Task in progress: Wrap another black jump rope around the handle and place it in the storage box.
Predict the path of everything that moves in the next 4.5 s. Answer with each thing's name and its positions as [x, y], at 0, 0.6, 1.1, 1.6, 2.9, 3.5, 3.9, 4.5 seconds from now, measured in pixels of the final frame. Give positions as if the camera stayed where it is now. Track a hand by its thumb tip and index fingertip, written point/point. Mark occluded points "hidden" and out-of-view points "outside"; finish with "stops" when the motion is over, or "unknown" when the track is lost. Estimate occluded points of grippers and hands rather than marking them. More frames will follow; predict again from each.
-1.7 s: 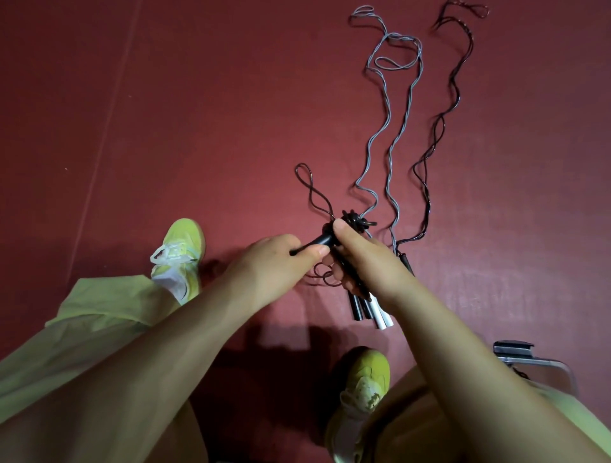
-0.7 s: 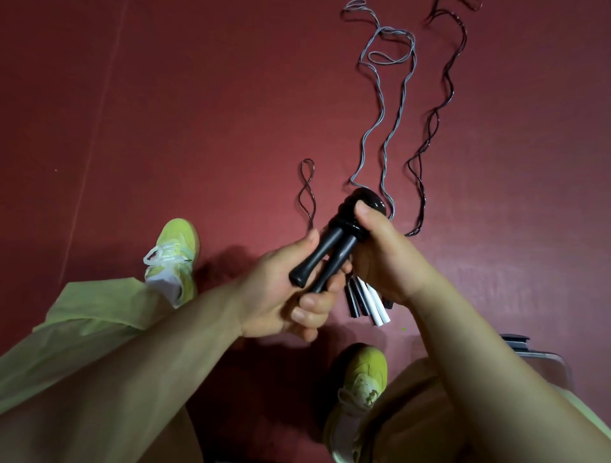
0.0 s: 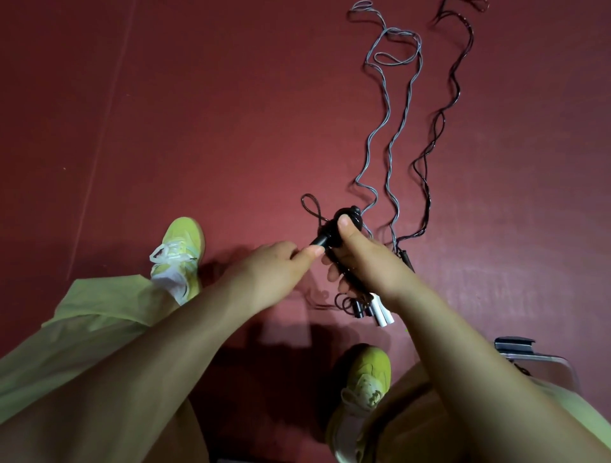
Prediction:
black jump rope: [336, 231] [355, 221] [333, 221] [329, 224] [331, 213] [339, 233] [335, 239] [353, 218]
left hand: [317, 242]/[297, 269] [322, 219]/[359, 283] [314, 223]/[327, 269] [309, 226]/[302, 257] [314, 214]/[333, 264] [327, 238]/[307, 268] [325, 251]/[303, 268] [318, 214]/[364, 280]
right hand: [335, 213]/[321, 263] [358, 218]/[339, 234] [340, 213]/[328, 256] [344, 206]/[314, 260] [338, 209]/[341, 254] [333, 216]/[323, 259] [331, 223]/[317, 253] [360, 218]/[330, 228]

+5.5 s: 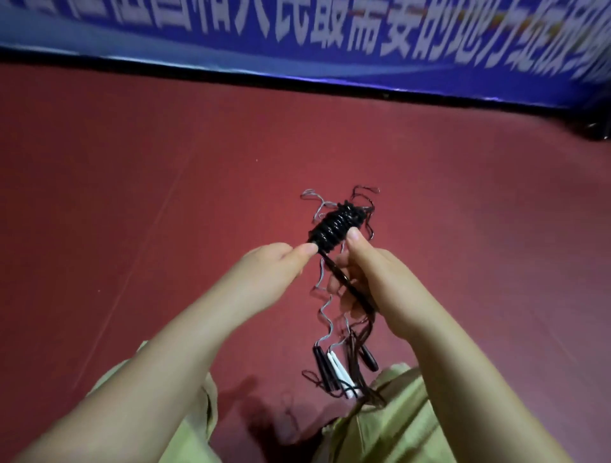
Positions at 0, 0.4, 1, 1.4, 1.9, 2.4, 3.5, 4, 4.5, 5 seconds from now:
black jump rope: [330, 234] [441, 241] hidden hidden hidden hidden hidden hidden hidden hidden
left hand: [313, 238]/[299, 272] [421, 280]/[357, 307] unknown
right hand: [341, 224]/[327, 280] [448, 242]/[411, 300] unknown

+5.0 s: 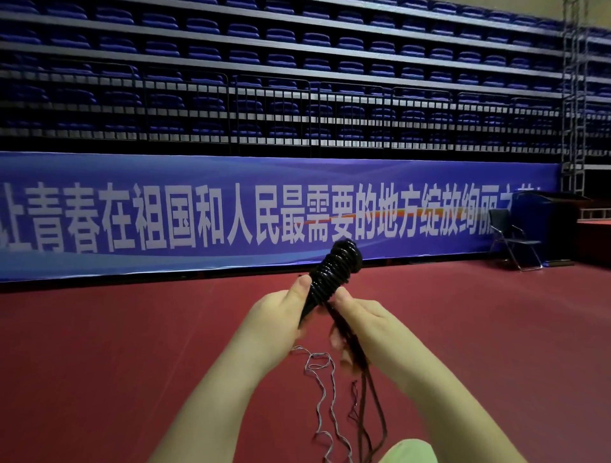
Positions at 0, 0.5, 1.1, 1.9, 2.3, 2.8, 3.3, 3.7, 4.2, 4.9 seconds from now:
black jump rope: [328, 278] [339, 284] [341, 295] [324, 276] [330, 292] [341, 301] [323, 300] [323, 297] [335, 305] [323, 309]
left hand: [307, 271]/[308, 320] [329, 286]/[305, 301] [350, 331]/[350, 348] [303, 283]/[319, 330] [314, 300]/[303, 329] [301, 302]/[351, 360] [302, 303]/[334, 340] [310, 294]/[320, 353] [329, 323]/[314, 341] [305, 312]/[336, 356]
right hand: [328, 285]/[313, 321] [330, 276]/[317, 322] [333, 305]/[322, 307] [331, 284]/[337, 321] [323, 290]/[324, 326] [345, 310]/[335, 322] [331, 298]/[331, 333] [327, 297]/[338, 344] [323, 295]/[338, 335] [330, 306]/[323, 333]

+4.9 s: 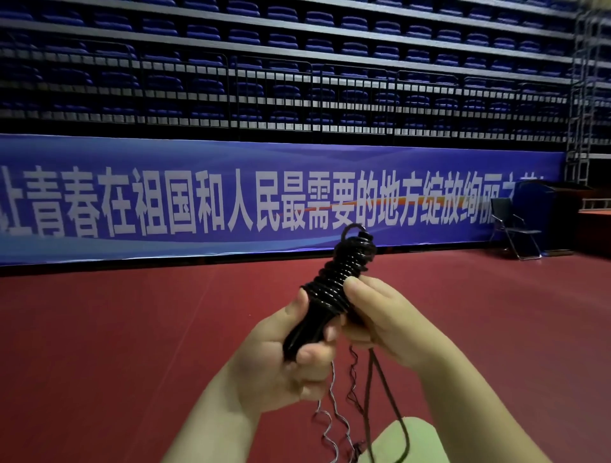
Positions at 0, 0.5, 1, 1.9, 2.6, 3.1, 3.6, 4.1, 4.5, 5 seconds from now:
black jump rope: [331, 286] [329, 286] [338, 302] [328, 303] [336, 307] [334, 312] [333, 310] [339, 329] [332, 335] [324, 325]
left hand: [313, 289]/[344, 333] [328, 292]/[330, 327] [348, 324]/[332, 341] [329, 317]/[314, 341] [347, 338]/[327, 331] [322, 304]/[332, 354] [334, 321]/[310, 341] [330, 348]/[348, 367] [308, 308]/[346, 381] [313, 309]/[334, 359]
right hand: [339, 284]/[330, 311] [339, 286]/[351, 322] [334, 294]/[347, 329] [330, 310]/[332, 335] [339, 296]/[350, 330] [335, 293]/[348, 324] [331, 295]/[343, 337] [340, 333]/[349, 333] [326, 324]/[349, 339] [331, 317]/[350, 346]

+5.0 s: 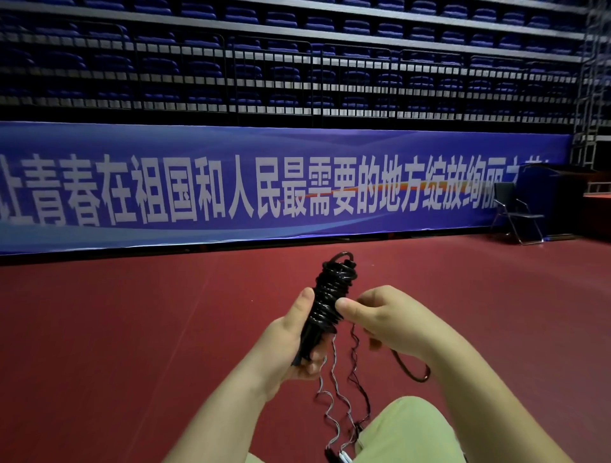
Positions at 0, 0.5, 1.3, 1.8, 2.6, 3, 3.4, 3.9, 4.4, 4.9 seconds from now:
black jump rope: [326, 305] [331, 302] [326, 324] [323, 322] [318, 321] [324, 328] [327, 330] [326, 338] [327, 339] [326, 344]
left hand: [314, 289]/[335, 339] [346, 328]/[333, 323] [336, 325]/[341, 321] [331, 332]/[334, 277] [320, 316]/[324, 277] [329, 331]/[333, 290] [334, 333]/[343, 294] [334, 341]/[346, 299] [337, 344]/[343, 300] [332, 322]/[340, 309]
right hand: [333, 298]/[352, 326] [333, 293]/[340, 313] [336, 321]/[342, 325] [337, 319]/[351, 319] [366, 299]/[347, 288] [358, 291]/[356, 281] [358, 296]/[369, 302] [360, 316]/[354, 315] [346, 292]/[351, 310] [357, 271]/[344, 310]

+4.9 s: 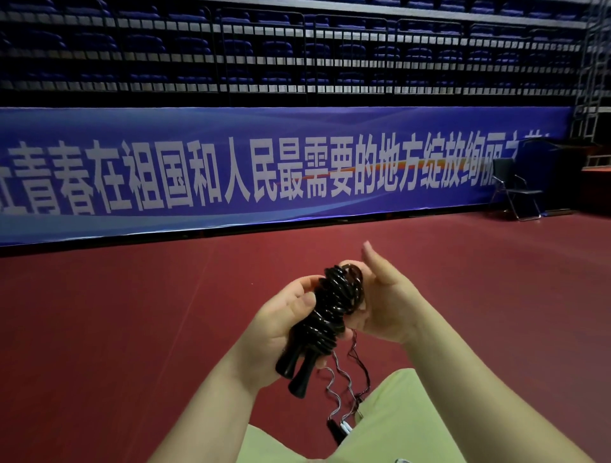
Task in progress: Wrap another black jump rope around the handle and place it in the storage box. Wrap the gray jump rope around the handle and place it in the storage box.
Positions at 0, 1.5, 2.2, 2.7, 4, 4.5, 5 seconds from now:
black jump rope: [324, 320] [467, 420] [464, 453] [464, 453] hidden hidden hidden
gray jump rope with black handles: [327, 370] [327, 370] [327, 370] [327, 370] [322, 433] [300, 358] [292, 357]
left hand: [328, 296]/[337, 285] [457, 377]/[447, 385] [439, 384]/[432, 397] [361, 365]/[359, 368] [305, 396]/[306, 411] [302, 337]/[301, 340] [297, 324]/[295, 328]
right hand: [353, 245]/[341, 285] [467, 396]/[460, 407] [471, 447]/[471, 455] [376, 381]/[375, 379] [312, 404]/[315, 404] [299, 316]/[300, 318] [292, 306]/[296, 325]

